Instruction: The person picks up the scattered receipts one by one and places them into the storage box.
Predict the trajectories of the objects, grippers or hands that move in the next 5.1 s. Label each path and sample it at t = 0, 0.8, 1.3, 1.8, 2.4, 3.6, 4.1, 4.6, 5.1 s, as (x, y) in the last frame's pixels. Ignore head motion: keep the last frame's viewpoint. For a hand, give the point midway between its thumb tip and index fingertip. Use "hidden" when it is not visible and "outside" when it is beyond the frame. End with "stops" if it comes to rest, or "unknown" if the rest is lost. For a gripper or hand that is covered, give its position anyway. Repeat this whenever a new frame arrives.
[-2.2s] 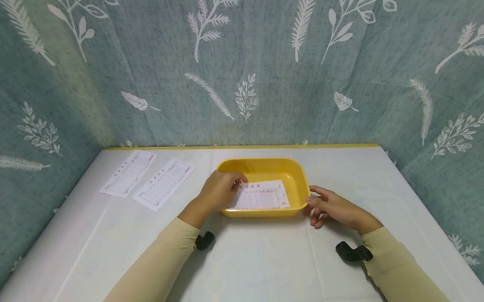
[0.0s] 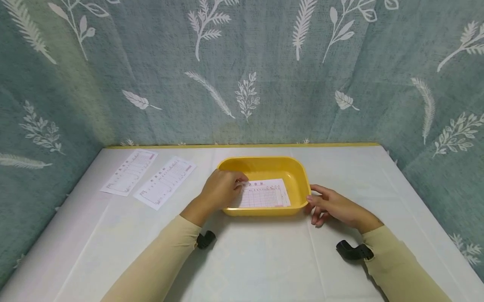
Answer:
left hand: (239, 184) (239, 187) (239, 186) (240, 184) (239, 182) (217, 168) (214, 167) (201, 163) (185, 161)

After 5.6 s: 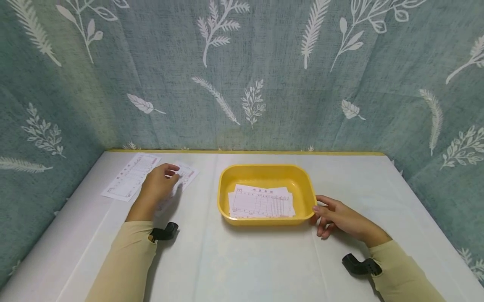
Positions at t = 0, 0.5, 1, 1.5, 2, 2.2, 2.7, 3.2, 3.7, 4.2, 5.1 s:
left hand: (172, 171) (162, 176) (160, 181) (159, 182) (159, 184) (160, 183) (159, 181) (155, 178) (155, 173) (160, 172) (163, 165)

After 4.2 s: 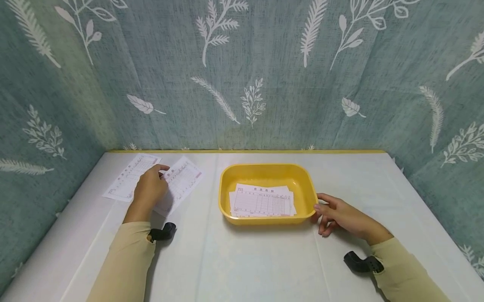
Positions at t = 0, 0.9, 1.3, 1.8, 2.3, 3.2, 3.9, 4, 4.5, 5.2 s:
white receipt with red print: (175, 185) (181, 181) (183, 180) (186, 177) (191, 174) (191, 170) (199, 172) (201, 173) (207, 175) (219, 179)
left hand: (160, 173) (164, 165) (166, 165) (169, 163) (173, 158) (173, 154) (181, 157) (183, 157) (189, 159) (200, 162)

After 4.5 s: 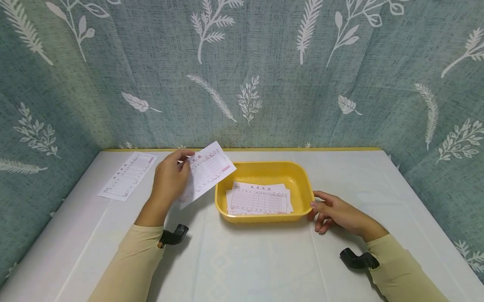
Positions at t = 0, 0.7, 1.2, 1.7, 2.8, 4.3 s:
white receipt with red print: (203, 174) (215, 178) (218, 178) (224, 183) (246, 189) (253, 191)
left hand: (185, 157) (196, 161) (200, 162) (208, 166) (235, 169) (244, 176)

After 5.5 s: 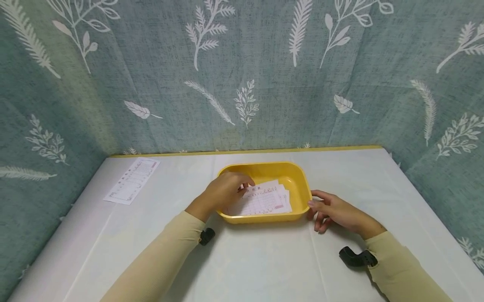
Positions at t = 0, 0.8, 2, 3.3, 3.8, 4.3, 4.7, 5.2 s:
left hand: (244, 188) (243, 189) (242, 184) (184, 169) (151, 171) (131, 178) (121, 184) (114, 190)

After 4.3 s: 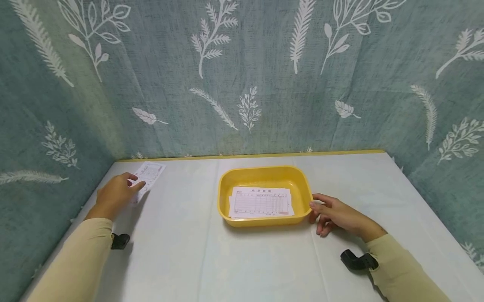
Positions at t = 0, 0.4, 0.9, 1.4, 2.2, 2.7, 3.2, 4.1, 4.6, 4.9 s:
left hand: (137, 180) (128, 187) (122, 193) (120, 196) (119, 197) (120, 197) (122, 197) (121, 193) (119, 192) (117, 191)

